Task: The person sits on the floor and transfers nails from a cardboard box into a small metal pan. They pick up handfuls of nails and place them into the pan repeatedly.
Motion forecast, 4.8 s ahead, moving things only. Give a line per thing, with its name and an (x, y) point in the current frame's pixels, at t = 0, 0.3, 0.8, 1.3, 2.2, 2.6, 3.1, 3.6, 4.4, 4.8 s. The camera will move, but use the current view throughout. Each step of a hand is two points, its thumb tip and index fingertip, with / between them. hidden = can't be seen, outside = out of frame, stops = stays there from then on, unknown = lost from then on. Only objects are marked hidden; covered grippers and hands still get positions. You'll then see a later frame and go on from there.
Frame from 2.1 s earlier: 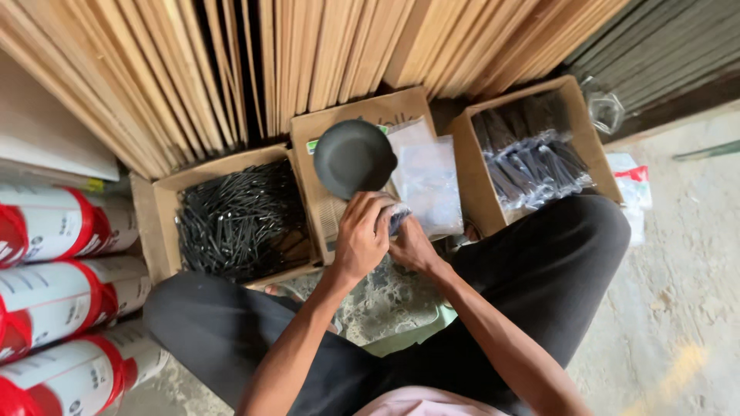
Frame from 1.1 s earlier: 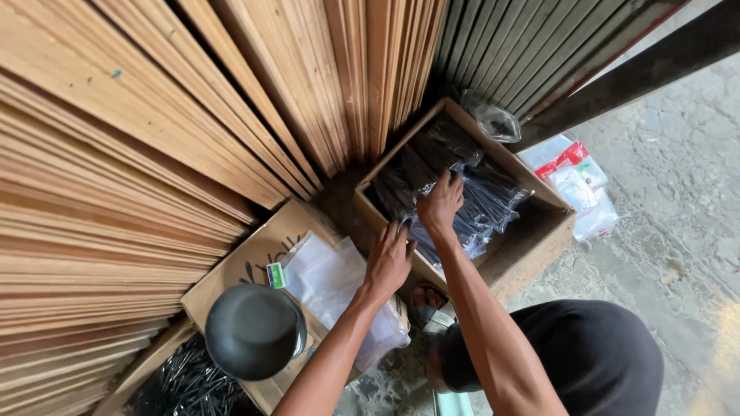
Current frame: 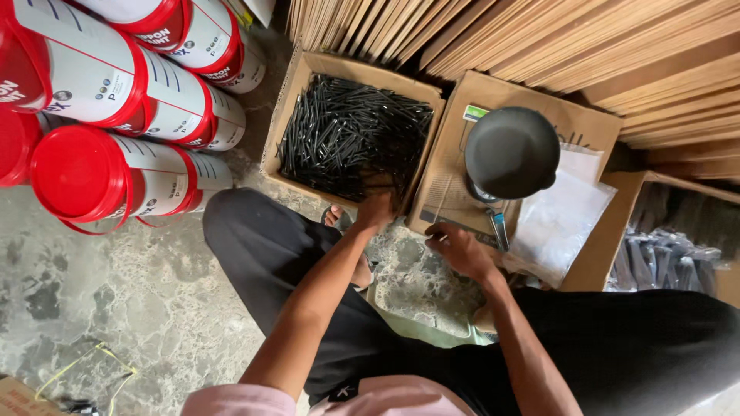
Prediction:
long black nail: hidden hidden hidden (399, 141) (497, 181) stops
long black nail: hidden hidden hidden hidden hidden hidden hidden hidden (451, 203) (493, 183)
left hand: (394, 213)/(391, 203) (397, 158)/(391, 159) (387, 142)/(387, 142) (401, 161)/(403, 170) (404, 199)/(400, 191) (393, 189)/(390, 184) (399, 171)/(397, 172) (400, 169)/(399, 167) (464, 199)/(458, 192) (462, 185)/(458, 184)
right hand: (428, 243)/(425, 232) (427, 227)/(424, 220) (422, 229)/(419, 227) (432, 218)/(432, 213) (480, 208)/(483, 200) (437, 218)/(432, 213) (436, 221)/(433, 219) (437, 225)/(432, 225) (458, 224)/(455, 210) (480, 213)/(481, 210)

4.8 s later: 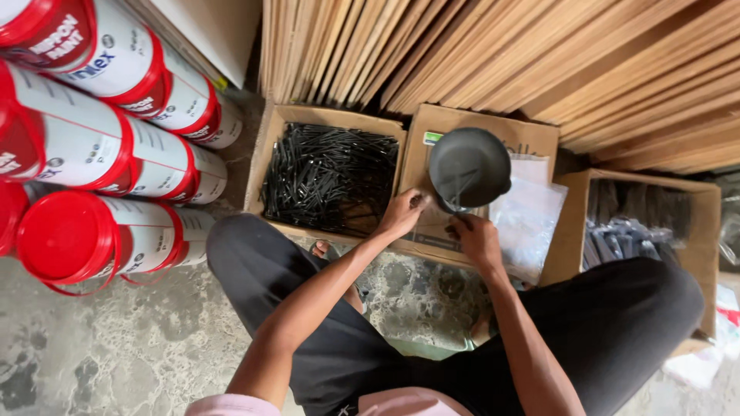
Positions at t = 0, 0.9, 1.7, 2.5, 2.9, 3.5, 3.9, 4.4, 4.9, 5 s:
long black nail: (458, 196) (477, 176) (477, 176) (477, 176) (477, 176) (477, 176) hidden hidden hidden hidden
long black nail: hidden hidden hidden (466, 202) (446, 208) (452, 161) hidden hidden hidden hidden
left hand: (429, 200)/(426, 200) (374, 206)/(369, 188) (376, 182)/(377, 177) (429, 220)/(436, 218) (358, 224)/(359, 217) (335, 190)/(335, 188) (347, 183)/(348, 177) (466, 209)/(475, 208) (359, 208)/(358, 197) (349, 225)/(344, 214)
right hand: (449, 221)/(450, 219) (414, 231)/(411, 224) (412, 231)/(411, 226) (468, 212)/(463, 212) (437, 216)/(441, 213) (385, 251)/(383, 251) (391, 242)/(388, 242) (479, 202)/(464, 203) (467, 201)/(481, 195) (457, 203)/(467, 193)

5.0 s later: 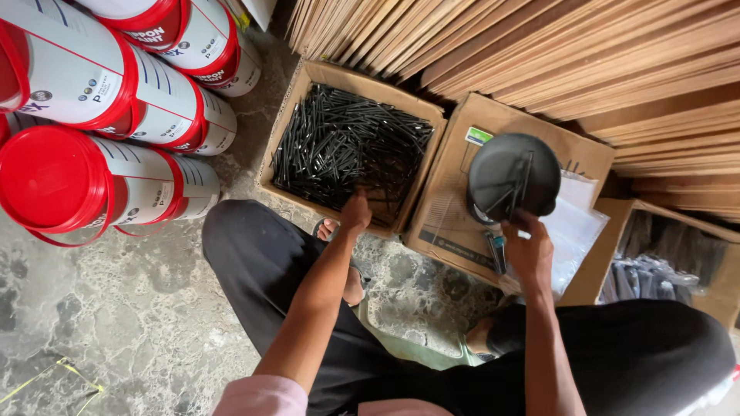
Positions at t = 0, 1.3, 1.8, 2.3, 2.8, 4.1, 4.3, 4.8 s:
long black nail: hidden (363, 155) (460, 234) (509, 211) hidden hidden hidden hidden
long black nail: hidden hidden hidden hidden hidden hidden (487, 223) (506, 200)
left hand: (367, 208)/(362, 195) (359, 152)/(357, 151) (468, 216)/(459, 215) (459, 213)/(454, 195) (395, 211)/(392, 203) (465, 188)/(486, 186) (474, 227)/(483, 230) (429, 195)/(436, 181)
right hand: (504, 221)/(516, 211) (437, 240)/(436, 232) (461, 253)/(459, 243) (512, 236)/(513, 229) (468, 249)/(467, 235) (473, 236)/(494, 210) (484, 239)/(486, 223) (508, 228)/(506, 228)

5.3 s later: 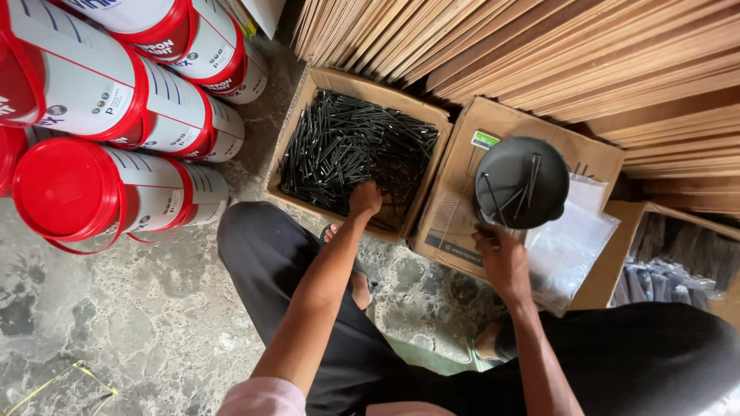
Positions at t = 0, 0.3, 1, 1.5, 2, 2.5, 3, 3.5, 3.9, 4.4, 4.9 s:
long black nail: hidden hidden (398, 172) (517, 203) (515, 204) hidden hidden hidden hidden hidden hidden
long black nail: hidden hidden hidden hidden hidden hidden hidden (417, 161) (487, 224) (521, 213) hidden
left hand: (379, 190)/(377, 193) (382, 155)/(383, 165) (395, 162)/(403, 168) (493, 234)/(492, 238) (400, 208)/(397, 202) (368, 193)/(365, 175) (371, 184)/(367, 180) (416, 162)/(414, 158) (492, 200)/(491, 197) (389, 210)/(387, 207) (371, 207)/(364, 202)
right hand: (478, 234)/(478, 226) (445, 237)/(445, 229) (444, 240)/(443, 231) (501, 226)/(499, 226) (510, 227)/(522, 217) (443, 244)/(439, 236) (442, 237)/(440, 231) (461, 245)/(459, 234) (487, 246)/(486, 235) (510, 243)/(517, 229) (469, 241)/(471, 229)

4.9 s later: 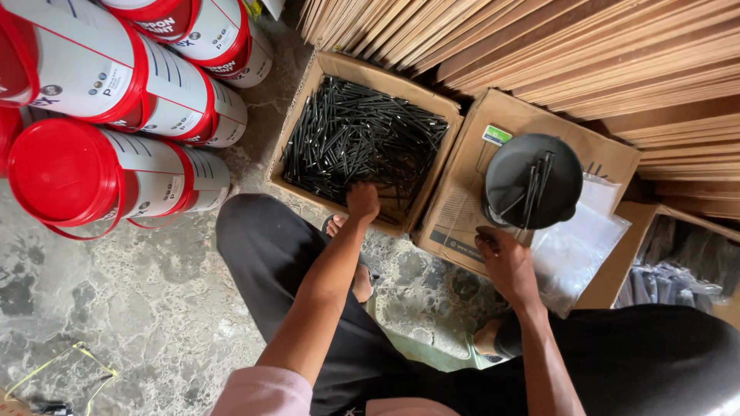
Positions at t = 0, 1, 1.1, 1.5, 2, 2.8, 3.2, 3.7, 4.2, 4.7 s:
long black nail: hidden (375, 139) (396, 140) (467, 240) (530, 221) hidden hidden hidden hidden hidden
long black nail: hidden hidden hidden hidden hidden hidden hidden hidden (496, 221) (526, 220)
left hand: (376, 198)/(369, 193) (383, 153)/(381, 146) (404, 156)/(401, 150) (465, 214)/(464, 214) (475, 208)/(477, 185) (367, 206)/(369, 203) (364, 198)/(363, 200) (379, 196)/(374, 196) (500, 207)/(498, 209) (486, 239)/(500, 229)
right hand: (477, 240)/(481, 227) (472, 248)/(471, 235) (479, 250)/(477, 235) (472, 265)/(469, 256) (514, 253)/(510, 243) (488, 246)/(486, 233) (470, 242)/(467, 232) (465, 240)/(463, 229) (500, 233)/(490, 229) (527, 242)/(523, 233)

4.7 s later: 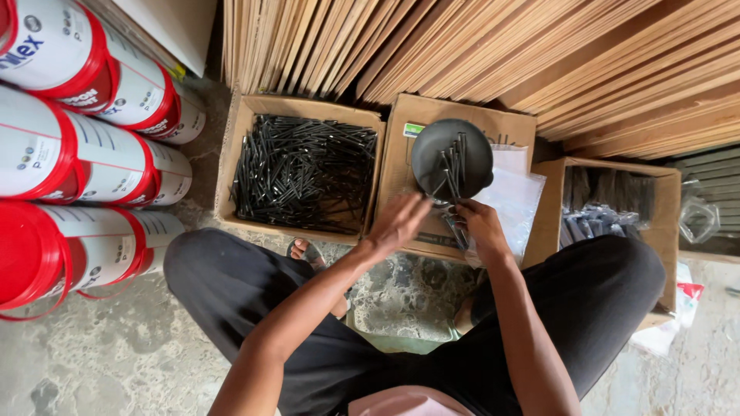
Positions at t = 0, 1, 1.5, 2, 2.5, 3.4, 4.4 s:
long black nail: hidden hidden hidden hidden (298, 171) (447, 176) hidden
left hand: (422, 214)/(430, 201) (275, 205)/(270, 199) (276, 203)/(279, 203) (280, 208)/(277, 205) (299, 178)/(303, 177) (393, 206)/(397, 200) (339, 227)/(338, 228)
right hand: (456, 206)/(453, 201) (395, 225)/(390, 214) (368, 252)/(361, 249) (373, 245)/(368, 242) (384, 235)/(378, 229) (451, 194)/(455, 185) (409, 228)/(406, 220)

